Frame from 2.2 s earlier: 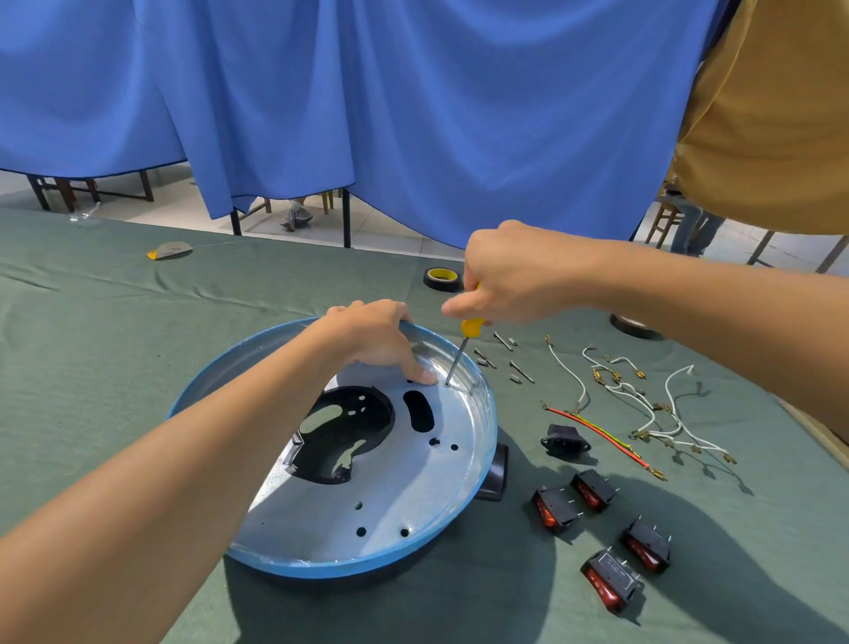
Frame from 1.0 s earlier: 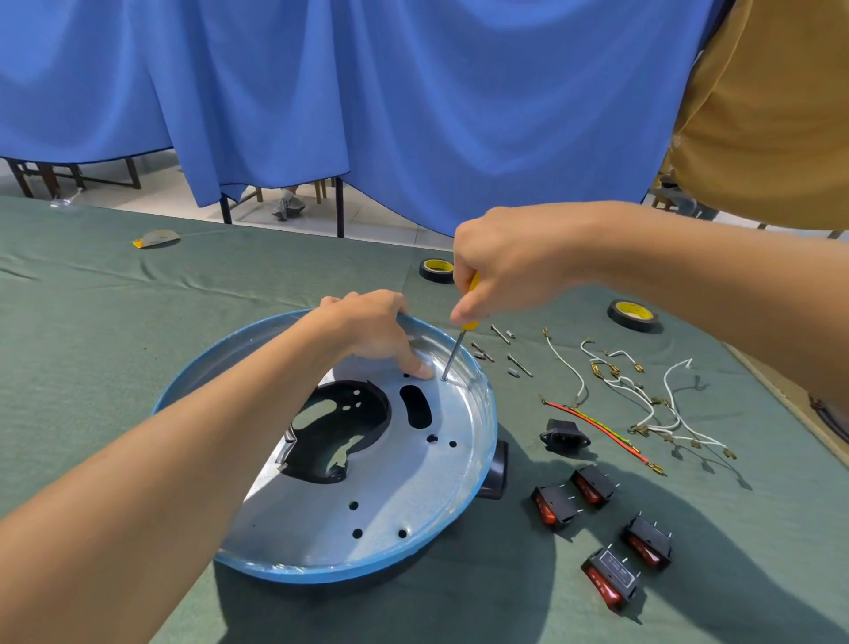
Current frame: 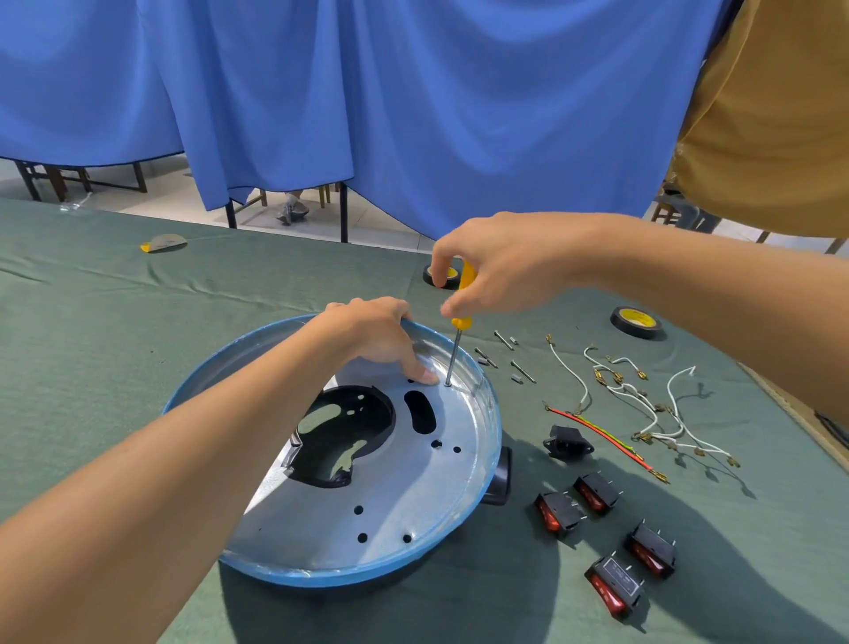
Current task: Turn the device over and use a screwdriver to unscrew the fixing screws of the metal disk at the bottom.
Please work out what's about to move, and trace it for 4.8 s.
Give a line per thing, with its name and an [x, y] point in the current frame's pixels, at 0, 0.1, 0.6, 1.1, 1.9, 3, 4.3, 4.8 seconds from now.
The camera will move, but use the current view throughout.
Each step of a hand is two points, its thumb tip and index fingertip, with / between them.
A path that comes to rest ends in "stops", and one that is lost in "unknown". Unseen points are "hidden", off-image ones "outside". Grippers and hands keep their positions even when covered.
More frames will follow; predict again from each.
yellow-handled screwdriver: [462, 320] [465, 320] [465, 319] [466, 319] [472, 322] [464, 318] [441, 364] [435, 364]
right hand: [429, 304]/[446, 293] [419, 279]/[479, 289] [429, 283]/[458, 292] [444, 279]/[452, 286] [450, 268]/[489, 288] [442, 288]/[450, 290] [449, 369]/[465, 363] [452, 386]/[461, 361]

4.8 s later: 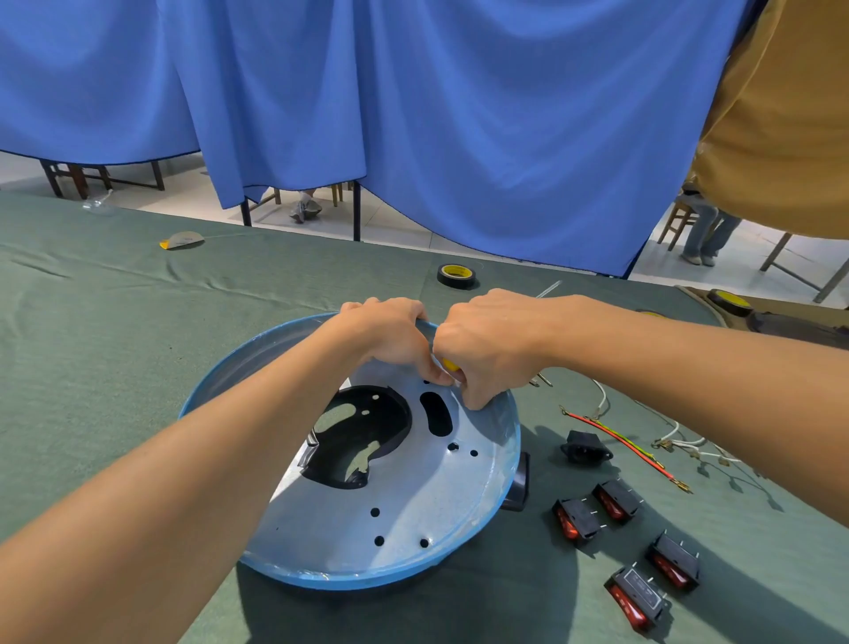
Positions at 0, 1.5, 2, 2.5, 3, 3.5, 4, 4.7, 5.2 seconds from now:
yellow-handled screwdriver: [451, 365] [458, 303] [496, 296] [495, 308] [486, 310] [496, 322] [486, 320] stops
right hand: [468, 388]/[479, 363] [459, 335]/[441, 332] [482, 254]/[480, 247] [484, 266]/[481, 261] [464, 260]/[494, 282] [473, 283]/[499, 295] [445, 282]/[485, 295] [430, 301]/[482, 300] [457, 288]/[471, 293]

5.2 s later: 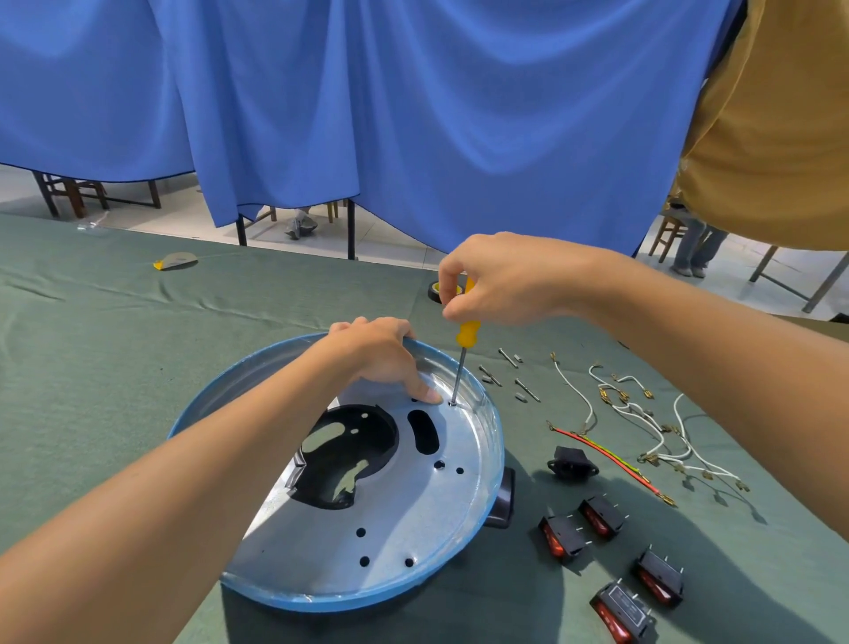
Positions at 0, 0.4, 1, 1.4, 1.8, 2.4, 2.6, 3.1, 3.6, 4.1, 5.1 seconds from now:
right hand: [442, 309]/[455, 313] [445, 318]/[453, 315] [432, 290]/[476, 304] [432, 296]/[452, 307] [416, 278]/[477, 303] [429, 295]/[478, 310] [427, 303]/[463, 313] [442, 304]/[452, 317] [439, 300]/[503, 327] [445, 315]/[492, 323] [439, 329]/[472, 337]

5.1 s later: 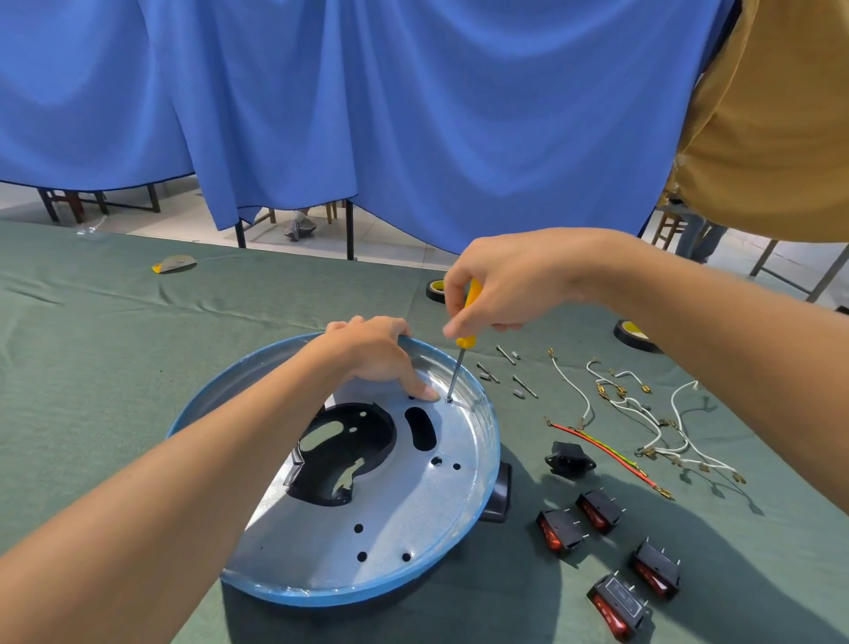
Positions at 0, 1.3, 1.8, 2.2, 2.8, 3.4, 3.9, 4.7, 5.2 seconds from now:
yellow-handled screwdriver: [466, 339] [463, 333] [466, 329] [481, 327] [585, 266] [514, 331] [485, 373] [465, 328] [448, 345]
long metal screw: [448, 400] [448, 400] [448, 396] [448, 392] [456, 356] [491, 374] hidden hidden hidden
left hand: [440, 388]/[408, 348] [439, 394]/[407, 346] [451, 399]/[450, 399] [455, 389]/[451, 390] [460, 333]/[459, 341] [460, 349]/[442, 322] [435, 368]/[424, 336] [437, 369]/[426, 329] [435, 362]/[418, 337]
right hand: [433, 326]/[467, 333] [439, 303]/[450, 308] [446, 307]/[446, 295] [467, 318]/[469, 305] [540, 215]/[548, 224] [484, 368]/[499, 378] [473, 397]/[501, 388] [443, 282]/[438, 297] [416, 327]/[462, 348]

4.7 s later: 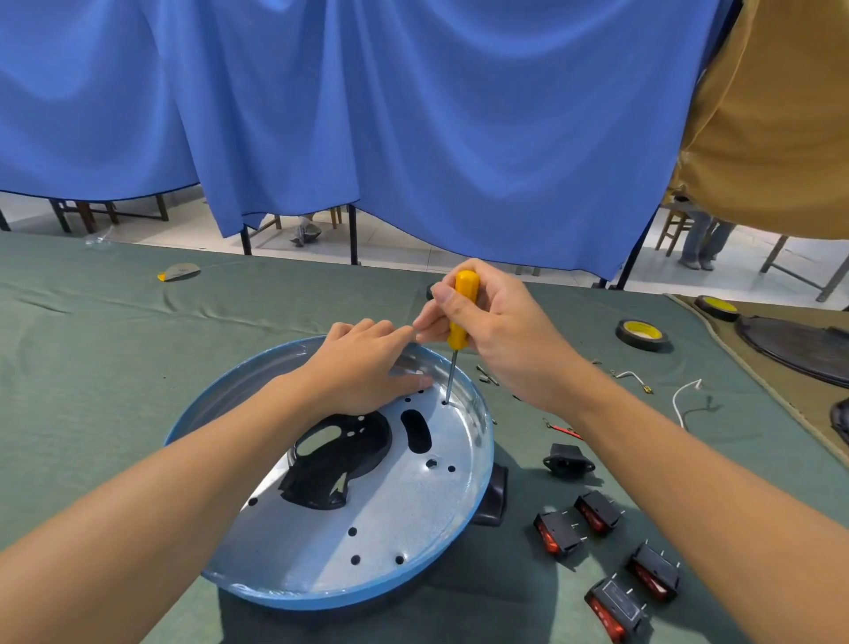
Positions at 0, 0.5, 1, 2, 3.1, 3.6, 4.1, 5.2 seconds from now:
yellow-handled screwdriver: [459, 332] [443, 349] [445, 349] [500, 369] [463, 388] [479, 373] [477, 396] [469, 379]
round metal disk with blue rim: [330, 469] [328, 466] [324, 467] [299, 424] [287, 474] stops
black plastic ring-shaped base housing: [492, 497] [492, 497] [492, 497] [336, 518] [373, 576] [394, 572] stops
long metal screw: hidden hidden hidden [499, 432] hidden [482, 416] hidden [456, 398]
left hand: [435, 373]/[424, 332] [433, 366]/[416, 341] [425, 373]/[411, 349] [376, 316]/[333, 353] [402, 371]/[368, 348] [402, 362]/[370, 340] [407, 355]/[385, 336] [411, 358]/[391, 329]
right hand: [436, 286]/[431, 301] [411, 331]/[458, 352] [412, 334]/[456, 354] [385, 304]/[421, 331] [452, 427]/[467, 421] [478, 404]/[478, 405] [474, 418]/[474, 422] [463, 399]/[469, 397]

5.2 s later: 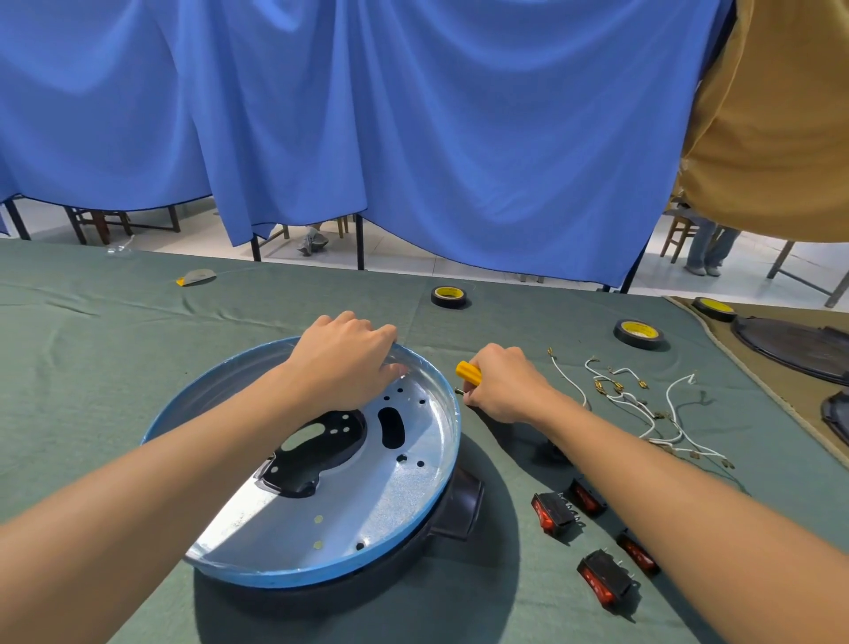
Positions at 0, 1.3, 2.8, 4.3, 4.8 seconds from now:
yellow-handled screwdriver: [471, 374] [527, 360] [487, 329] [498, 318] [468, 331]
round metal disk with blue rim: [305, 457] [304, 460] [315, 463] [400, 317] [369, 326]
left hand: [416, 352]/[397, 326] [413, 359]/[395, 333] [389, 339]/[386, 332] [380, 347]/[360, 323] [373, 368]/[358, 347]
right hand: [465, 393]/[471, 391] [503, 385]/[530, 383] [451, 336]/[472, 367] [490, 315]/[483, 318] [448, 322]/[445, 326]

